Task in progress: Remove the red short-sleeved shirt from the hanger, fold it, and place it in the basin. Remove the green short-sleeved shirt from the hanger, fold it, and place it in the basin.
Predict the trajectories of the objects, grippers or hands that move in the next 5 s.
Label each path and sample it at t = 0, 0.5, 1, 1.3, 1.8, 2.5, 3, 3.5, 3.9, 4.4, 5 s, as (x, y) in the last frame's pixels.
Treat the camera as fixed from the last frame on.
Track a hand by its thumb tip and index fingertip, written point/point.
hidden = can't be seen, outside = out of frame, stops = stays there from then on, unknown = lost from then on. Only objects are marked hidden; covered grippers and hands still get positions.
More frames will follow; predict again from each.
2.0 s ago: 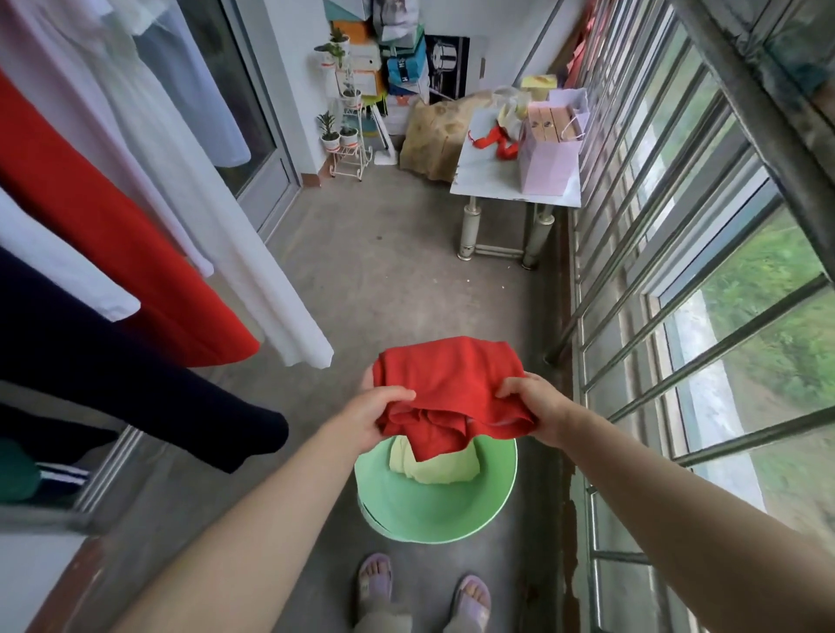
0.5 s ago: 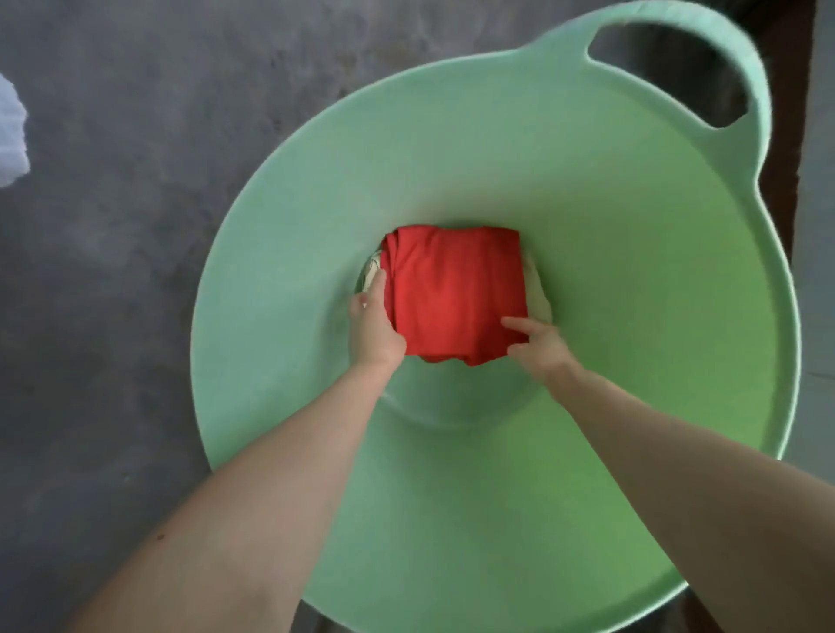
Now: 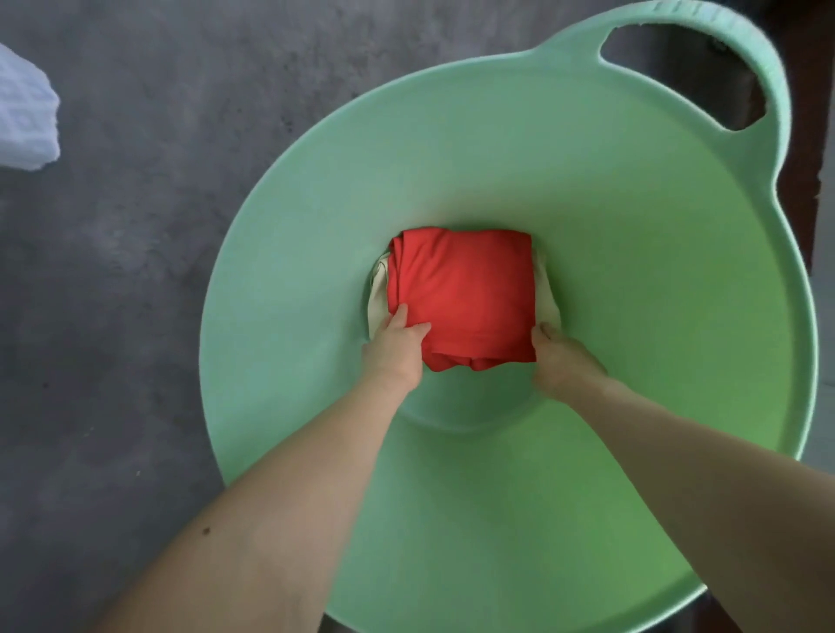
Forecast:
left hand: (404, 352)/(428, 317) (418, 338)/(443, 342) unknown
right hand: (549, 364)/(538, 327) (525, 345)/(499, 340) unknown

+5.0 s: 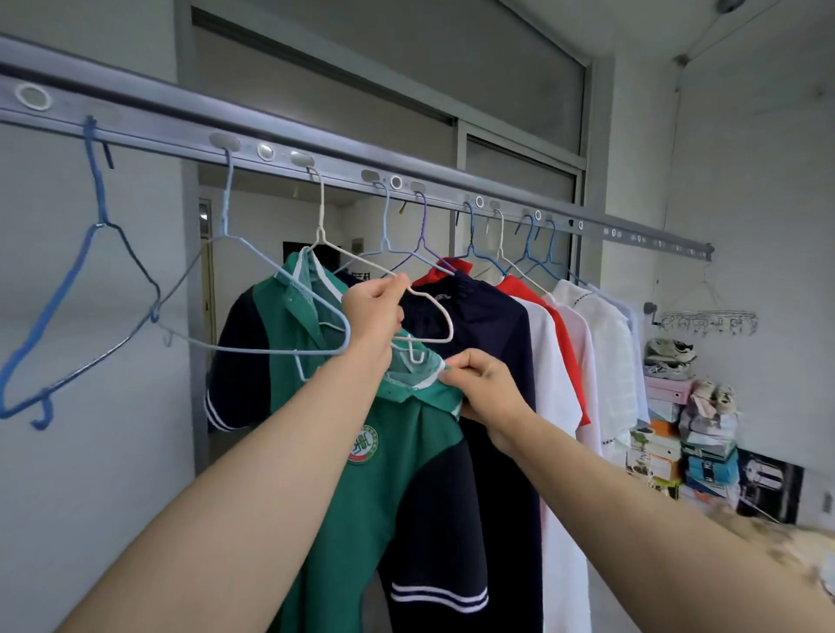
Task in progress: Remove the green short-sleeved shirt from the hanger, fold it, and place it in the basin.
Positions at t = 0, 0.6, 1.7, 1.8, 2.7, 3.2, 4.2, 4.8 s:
green polo shirt with navy sleeves: (365, 470) (341, 512) (379, 576) (388, 597) outside outside outside outside
white wire hanger: (346, 277) (263, 249) (263, 249) (263, 249) (263, 249) hidden hidden hidden
left hand: (401, 278)/(411, 283) (314, 364)/(304, 336) (336, 426)/(327, 429) (353, 448)/(347, 448) outside outside (771, 629)/(747, 623) outside
right hand: (438, 376)/(443, 375) (388, 393)/(374, 394) (426, 459)/(433, 445) (441, 481)/(442, 463) outside outside outside outside

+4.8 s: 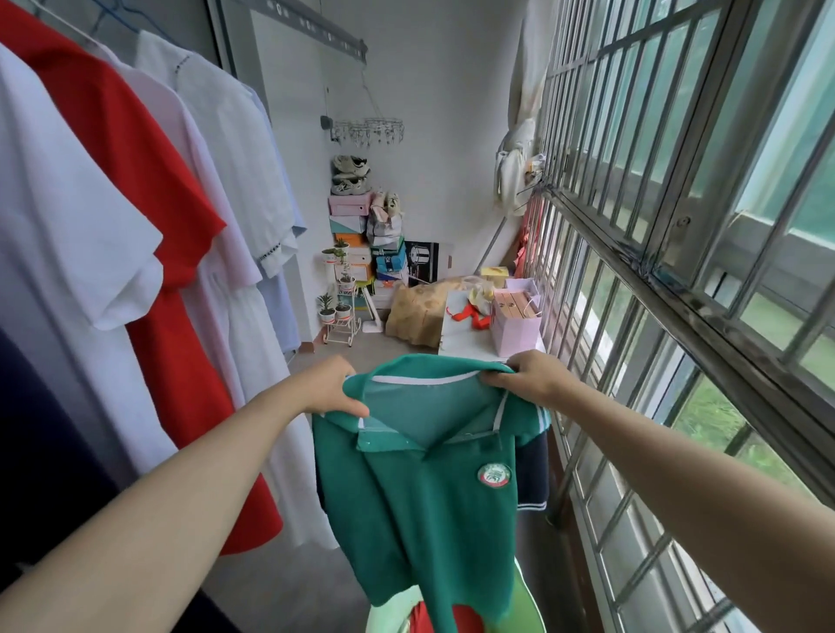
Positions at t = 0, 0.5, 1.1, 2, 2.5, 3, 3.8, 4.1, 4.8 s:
green polo shirt with navy sleeves: (424, 483) (423, 487) (427, 475) (446, 479) (449, 474) (451, 467) (463, 480) (451, 466) (465, 455)
left hand: (366, 414)/(345, 402) (338, 421)/(341, 403) (317, 386)/(336, 381) (365, 418)/(380, 393) (385, 388)/(381, 384) (403, 384)/(398, 381) (465, 401)/(466, 384) (451, 369)/(453, 366) (439, 359)/(427, 352)
right hand: (481, 371)/(502, 384) (525, 399)/(517, 391) (530, 383)/(526, 392) (504, 401)/(509, 390) (503, 375)/(511, 382) (501, 380)/(503, 393) (462, 362)/(467, 392) (469, 386)/(480, 368) (470, 383)/(457, 384)

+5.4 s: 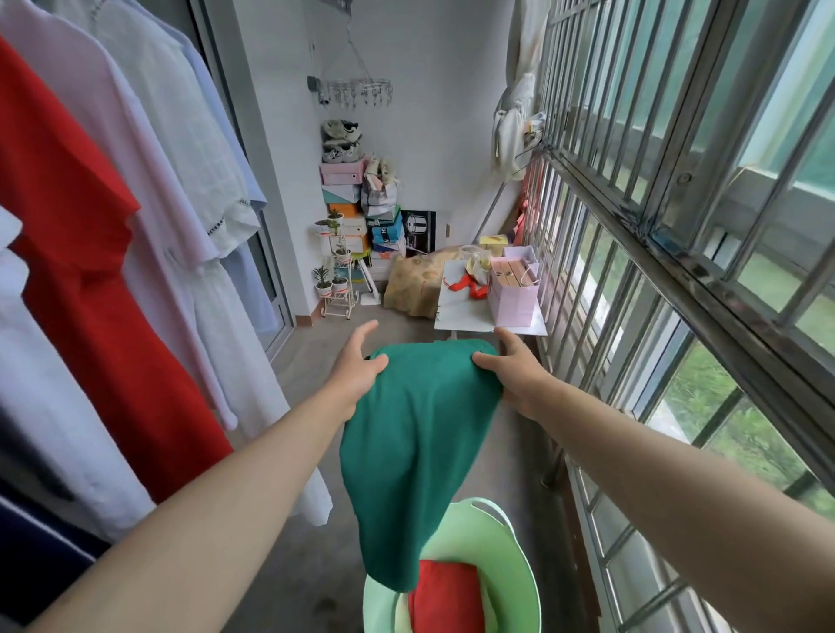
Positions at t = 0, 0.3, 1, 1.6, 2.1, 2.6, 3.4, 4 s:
green polo shirt with navy sleeves: (412, 437) (419, 448) (434, 441) (430, 450) (430, 451) (441, 428) (443, 470) (428, 461)
left hand: (384, 356)/(386, 328) (377, 372)/(400, 360) (402, 366)/(411, 361) (389, 335)/(393, 343) (359, 335)/(408, 371) (369, 403)/(360, 335) (406, 415)/(416, 390) (381, 422)/(405, 405)
right hand: (471, 356)/(484, 329) (449, 398)/(450, 362) (488, 357)/(478, 354) (469, 409)/(454, 395) (471, 355)/(457, 362) (495, 343)/(470, 353) (466, 399)/(479, 383) (511, 376)/(500, 375)

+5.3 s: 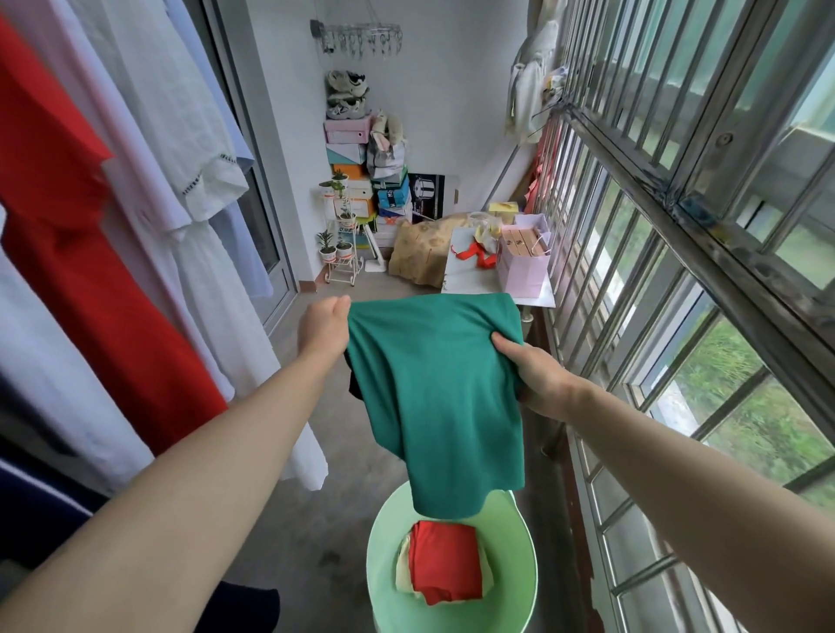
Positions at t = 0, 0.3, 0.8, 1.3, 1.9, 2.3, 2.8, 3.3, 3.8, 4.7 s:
green polo shirt with navy sleeves: (444, 392) (459, 392) (466, 376) (465, 383) (447, 402) (446, 390) (427, 407) (426, 448) (460, 454) (459, 504)
left hand: (340, 297)/(338, 321) (390, 328)/(386, 350) (377, 326)/(375, 349) (410, 319)/(434, 333) (419, 363)/(428, 334) (386, 376)/(410, 350) (397, 388)/(426, 362) (370, 440)/(383, 434) (407, 481)/(404, 450) (420, 536)/(435, 527)
right hand: (488, 333)/(475, 344) (500, 326)/(485, 336) (518, 312)/(503, 323) (511, 321)/(496, 334) (475, 412)/(471, 356) (515, 381)/(498, 352) (450, 431)/(450, 367) (473, 453)/(479, 433) (486, 470)/(494, 449) (486, 545)/(476, 530)

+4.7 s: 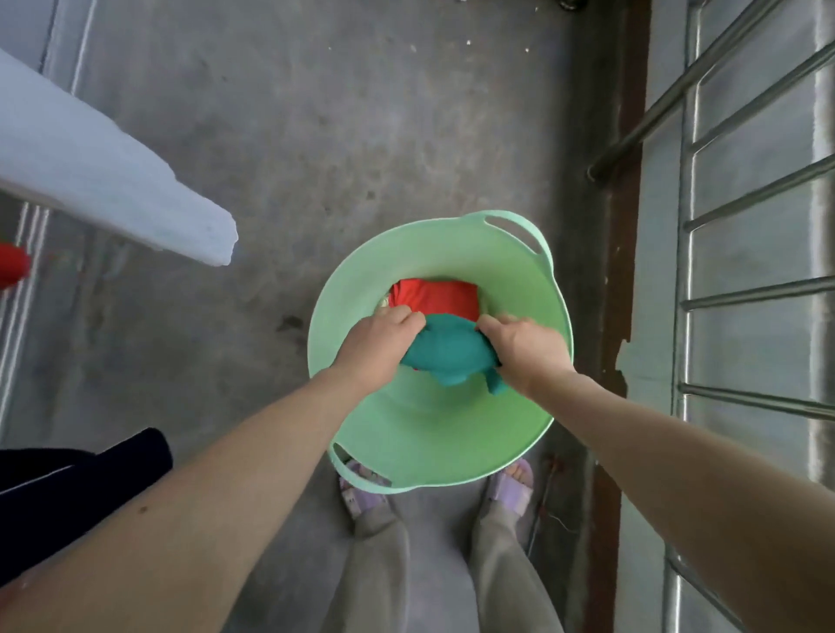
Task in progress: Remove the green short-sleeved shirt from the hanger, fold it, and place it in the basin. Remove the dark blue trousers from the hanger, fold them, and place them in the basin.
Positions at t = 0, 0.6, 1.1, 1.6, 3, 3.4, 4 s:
green polo shirt with navy sleeves: (451, 347) (427, 322) (407, 325) (407, 325) hidden hidden hidden
left hand: (383, 343)/(410, 327) (388, 357)/(405, 343) (400, 339)/(409, 334) (348, 336)/(358, 337) unknown
right hand: (499, 353)/(484, 328) (478, 363)/(450, 335) (459, 350)/(445, 343) (390, 342)/(373, 335) unknown

